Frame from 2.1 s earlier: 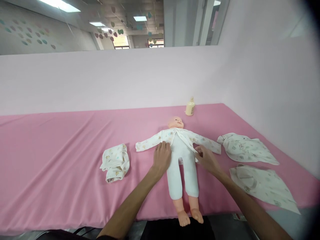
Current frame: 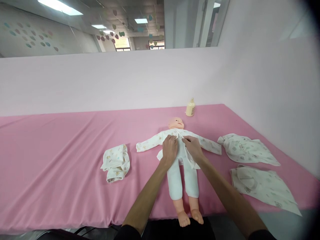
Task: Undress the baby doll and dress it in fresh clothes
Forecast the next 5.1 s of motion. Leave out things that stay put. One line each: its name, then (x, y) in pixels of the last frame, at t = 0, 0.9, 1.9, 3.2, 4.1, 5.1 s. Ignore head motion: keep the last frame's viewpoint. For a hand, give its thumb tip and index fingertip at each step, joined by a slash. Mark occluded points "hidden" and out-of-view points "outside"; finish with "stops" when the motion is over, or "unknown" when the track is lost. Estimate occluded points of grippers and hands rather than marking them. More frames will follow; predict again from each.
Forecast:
left hand: (174, 140)/(177, 142) (177, 140)/(177, 145) (176, 136)/(175, 141) (177, 144)/(175, 147) (162, 148)/(165, 146) (178, 147)/(180, 148)
right hand: (183, 139)/(181, 142) (181, 143)/(176, 137) (178, 148)/(173, 138) (183, 149)/(182, 141) (186, 154)/(188, 159) (183, 150)/(182, 155)

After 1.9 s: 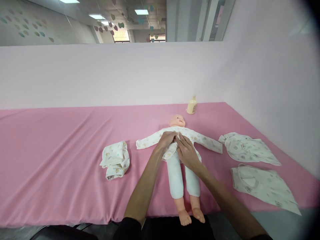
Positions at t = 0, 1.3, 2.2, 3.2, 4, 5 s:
left hand: (178, 134)/(176, 139) (178, 142)/(176, 145) (163, 146)/(166, 144) (180, 146)/(182, 147) (176, 141)/(175, 147) (182, 147)/(184, 151)
right hand: (180, 146)/(174, 136) (185, 148)/(183, 139) (188, 152)/(190, 157) (185, 148)/(183, 153) (187, 148)/(182, 151) (187, 147)/(180, 145)

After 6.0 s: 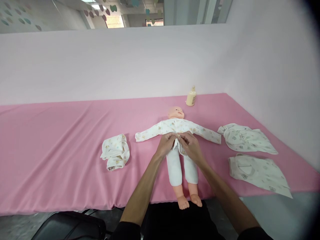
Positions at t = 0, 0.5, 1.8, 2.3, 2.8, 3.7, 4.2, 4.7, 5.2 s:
white printed baby shirt: (178, 129) (177, 129) (178, 129) (179, 129) (178, 131) (179, 136) (179, 138) (179, 138) (181, 128)
left hand: (178, 135)/(178, 141) (179, 135)/(177, 142) (179, 137)/(178, 142) (179, 135)/(177, 141) (181, 144)/(180, 146) (175, 161)/(180, 158) (128, 159)/(124, 152) (163, 157)/(165, 150) (166, 125)/(162, 134)
right hand: (179, 138)/(177, 135) (182, 140)/(176, 133) (183, 142)/(177, 134) (183, 144)/(177, 135) (186, 148)/(183, 135) (188, 159)/(183, 158) (200, 173)/(197, 167) (200, 155)/(196, 150) (196, 127)/(197, 134)

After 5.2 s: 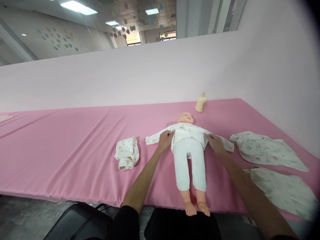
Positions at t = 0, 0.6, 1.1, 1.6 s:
white printed baby shirt: (188, 133) (181, 136) stops
white printed baby pants: (127, 153) (125, 149) (120, 154) (161, 167)
left hand: (174, 130)/(170, 138) (136, 158)/(135, 154) (119, 152)/(121, 155) (147, 148)/(150, 145)
right hand: (205, 132)/(206, 140) (212, 149)/(211, 149) (193, 154)/(193, 156) (176, 161)/(183, 152)

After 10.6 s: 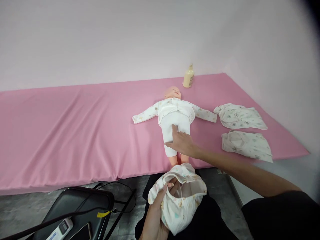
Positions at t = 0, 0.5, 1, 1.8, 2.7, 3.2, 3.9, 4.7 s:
white printed baby pants: (178, 199) (178, 197) (179, 189) (182, 178) (173, 172) (174, 172) (173, 170) (171, 165)
left hand: (167, 185)/(174, 180) (169, 178)/(177, 171) (170, 172)/(173, 164) (171, 158)/(176, 148) (170, 156)/(168, 148) (169, 157)/(168, 147) (166, 159)/(170, 147) (180, 173)/(172, 155)
right hand: (167, 143)/(171, 127) (165, 137)/(173, 124) (166, 136)/(174, 124) (167, 135)/(174, 119) (171, 187)/(169, 163) (168, 175)/(166, 167) (176, 178)/(168, 168) (179, 161)/(171, 156)

